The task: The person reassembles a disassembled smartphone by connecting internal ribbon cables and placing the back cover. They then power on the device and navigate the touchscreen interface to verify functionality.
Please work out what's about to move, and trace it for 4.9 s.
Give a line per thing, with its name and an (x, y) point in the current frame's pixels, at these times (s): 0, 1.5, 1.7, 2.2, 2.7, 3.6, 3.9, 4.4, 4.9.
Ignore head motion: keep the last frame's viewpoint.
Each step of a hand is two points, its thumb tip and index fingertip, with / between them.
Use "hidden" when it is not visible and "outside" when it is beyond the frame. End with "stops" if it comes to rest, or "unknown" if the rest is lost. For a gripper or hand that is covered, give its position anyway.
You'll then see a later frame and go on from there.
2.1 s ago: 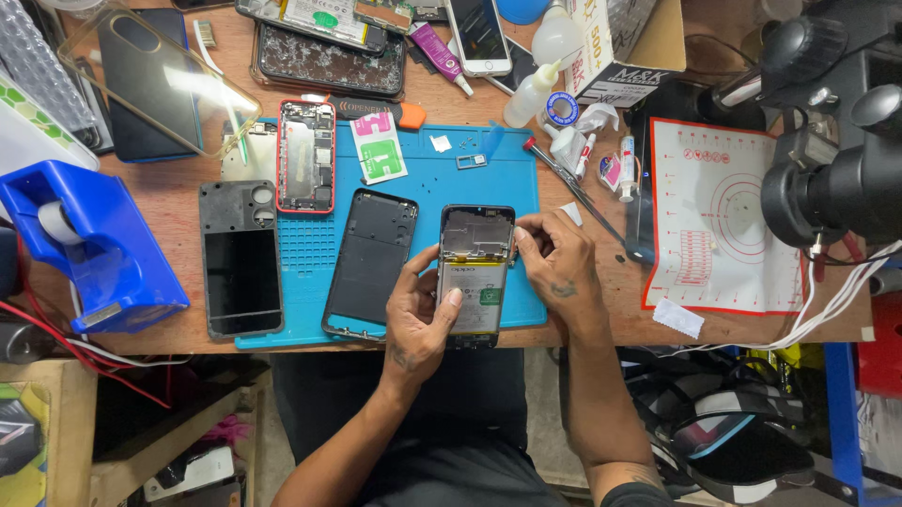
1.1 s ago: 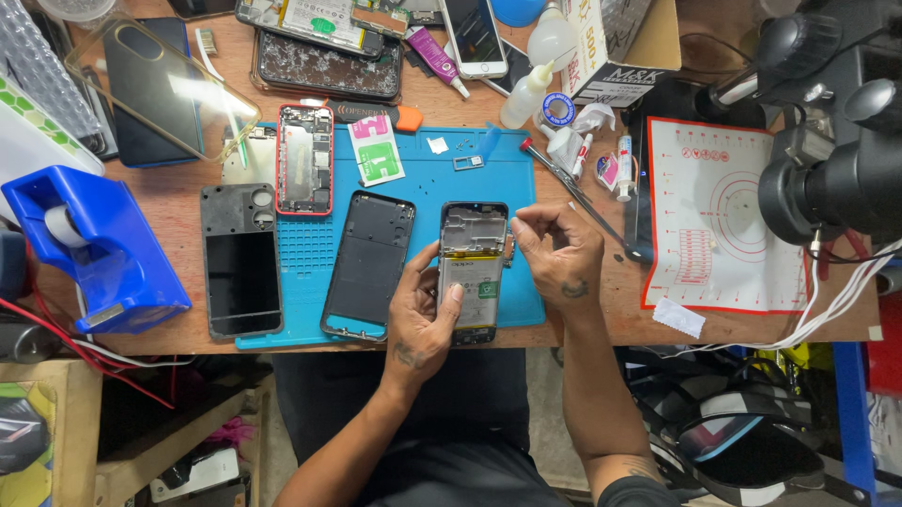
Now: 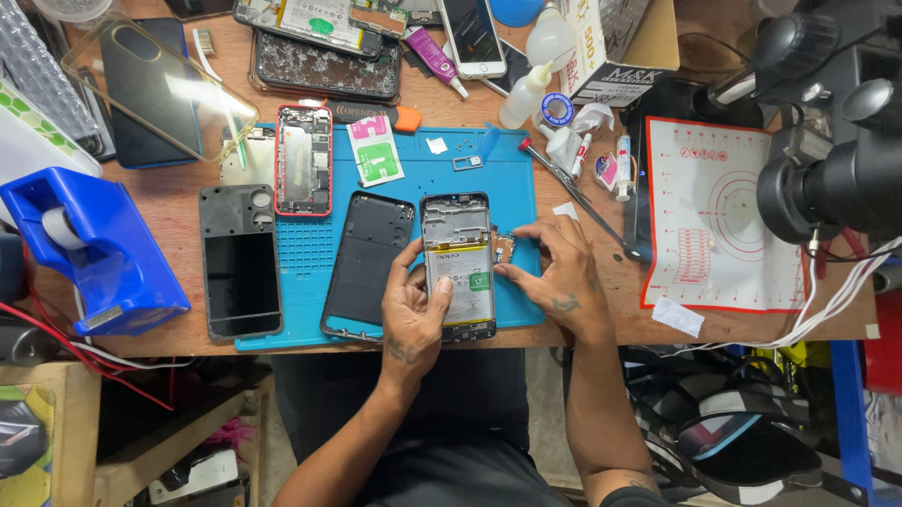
opened smartphone chassis with battery: (458, 268) (471, 275) (472, 275) (472, 275) (473, 280) (475, 289) stops
phone motherboard with copper shield: (500, 249) (479, 227) (479, 227) (479, 233) (475, 235) (478, 246) (477, 246) (479, 247) (481, 252)
left hand: (447, 282)/(429, 238) (459, 285)/(448, 238) (459, 285)/(448, 238) (457, 283)/(448, 245) (443, 259)/(453, 259) (448, 253)/(467, 276) (450, 254)/(467, 276) (451, 254)/(468, 264) (457, 259)/(470, 273)
right hand: (496, 272)/(518, 232) (508, 225)/(516, 212) (507, 227)/(515, 215) (508, 229)/(514, 214) (500, 233)/(502, 212) (503, 237)/(511, 229) (506, 233)/(509, 218) (501, 232)/(508, 225) (502, 231)/(518, 238)

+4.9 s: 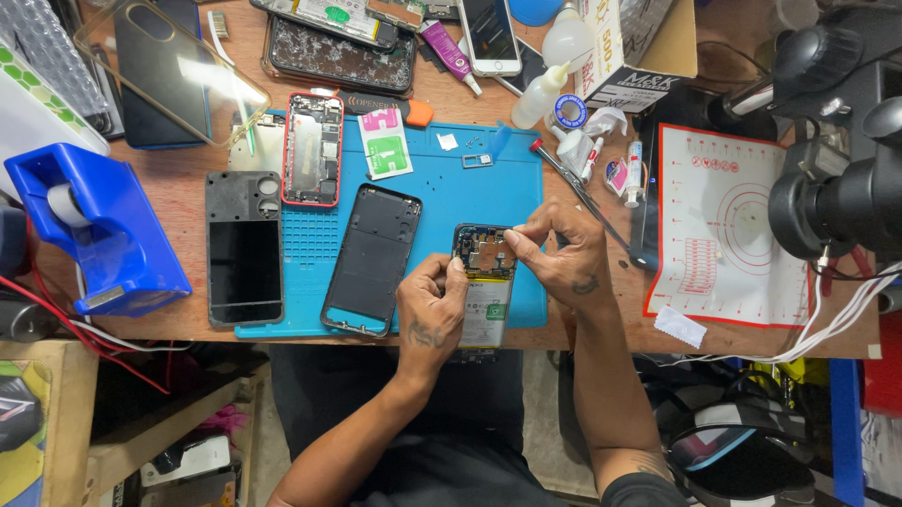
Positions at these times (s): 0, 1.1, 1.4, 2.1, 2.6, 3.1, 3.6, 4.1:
left hand: (461, 259)/(474, 274) (451, 260)/(471, 253) (451, 259)/(471, 252) (452, 262)/(468, 254) (446, 260)/(465, 252) (450, 261)/(466, 270) (457, 263)/(467, 259) (457, 256)/(463, 260)
right hand: (509, 234)/(525, 241) (511, 240)/(518, 233) (509, 240)/(513, 233) (504, 249)/(509, 235) (500, 252)/(501, 233) (509, 234)/(503, 224) (501, 239)/(500, 235) (505, 260)/(502, 234)

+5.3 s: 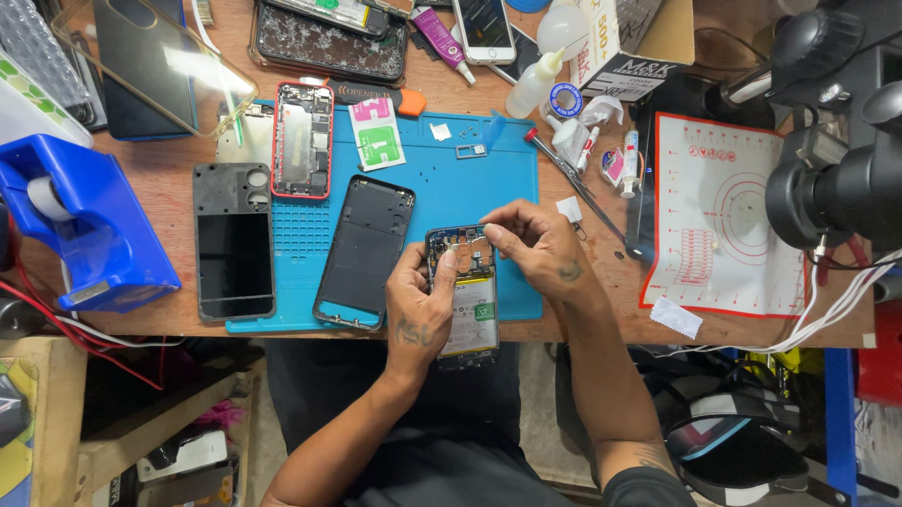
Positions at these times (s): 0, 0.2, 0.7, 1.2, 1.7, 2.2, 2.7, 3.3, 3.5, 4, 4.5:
left hand: (454, 252)/(459, 255) (454, 255)/(461, 252) (446, 258)/(462, 253) (448, 256)/(462, 249) (449, 262)/(473, 254) (448, 260)/(471, 263) (452, 266)/(481, 267) (445, 260)/(478, 269) (448, 260)/(474, 274) (447, 260)/(473, 272) (441, 262)/(465, 263)
right hand: (487, 233)/(484, 227) (488, 235)/(489, 231) (486, 233)/(487, 230) (477, 250)/(480, 228) (481, 239)/(491, 218) (478, 273)/(483, 225) (480, 258)/(497, 236) (504, 241)/(466, 226) (510, 241)/(465, 231) (500, 247)/(461, 234) (483, 242)/(470, 215)

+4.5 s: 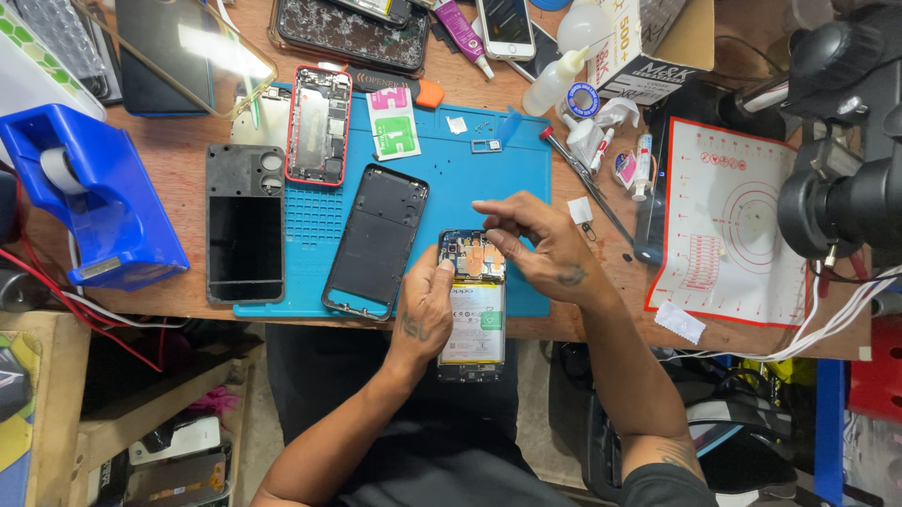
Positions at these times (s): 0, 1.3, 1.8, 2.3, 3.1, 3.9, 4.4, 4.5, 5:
right hand: (490, 238)/(478, 210) (495, 249)/(492, 231) (486, 247)/(487, 233) (478, 246)/(481, 240) (491, 242)/(489, 220) (496, 260)/(499, 231) (492, 254)/(505, 244) (496, 250)/(504, 242) (497, 251)/(487, 242)

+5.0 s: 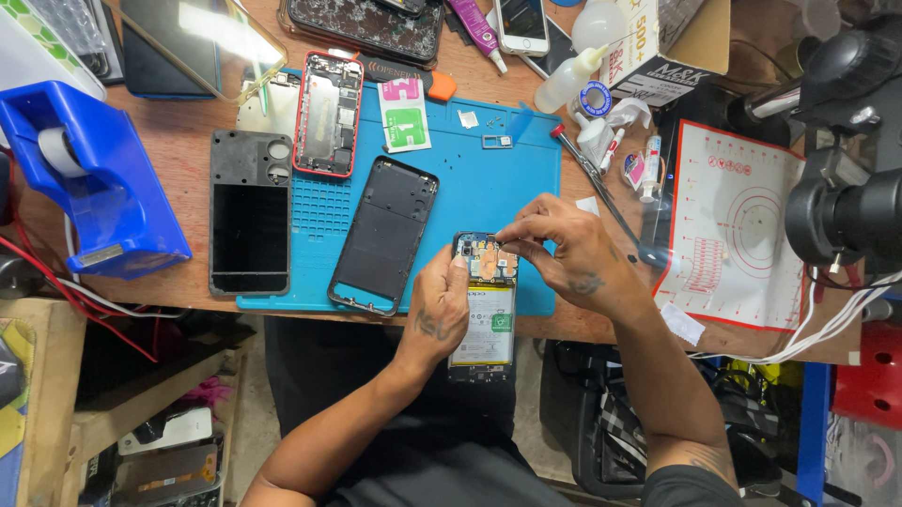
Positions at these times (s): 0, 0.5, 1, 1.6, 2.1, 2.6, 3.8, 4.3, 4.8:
left hand: (460, 251)/(481, 267) (454, 253)/(483, 261) (456, 254)/(487, 261) (458, 253)/(487, 259) (484, 259)/(488, 260) stops
right hand: (508, 248)/(498, 238) (514, 252)/(512, 236) (519, 253)/(511, 237) (520, 251)/(516, 239) (513, 247)/(511, 237) (521, 280)/(513, 238) (517, 266)/(517, 257) (517, 257)/(519, 248) (518, 255)/(525, 240)

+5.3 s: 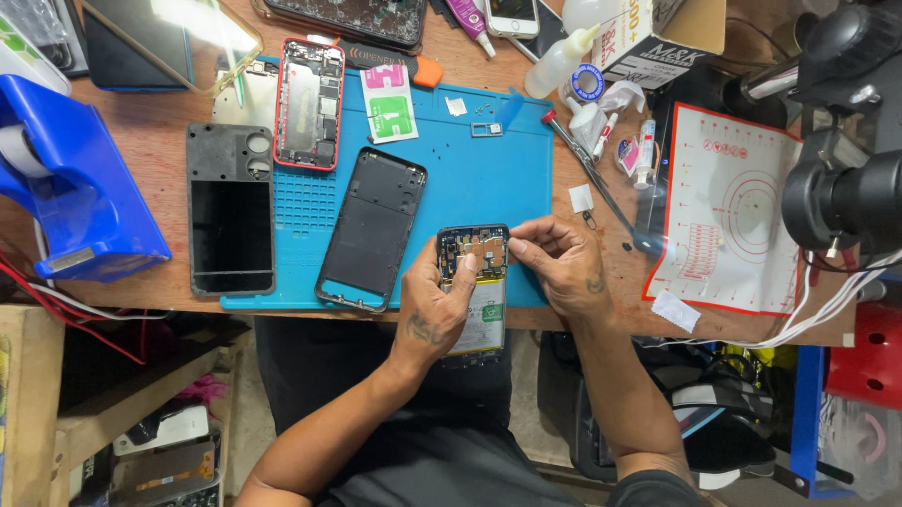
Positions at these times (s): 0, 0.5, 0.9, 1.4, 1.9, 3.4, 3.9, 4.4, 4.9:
left hand: (475, 256)/(480, 250) (515, 265)/(488, 249) (512, 257)/(489, 246) stops

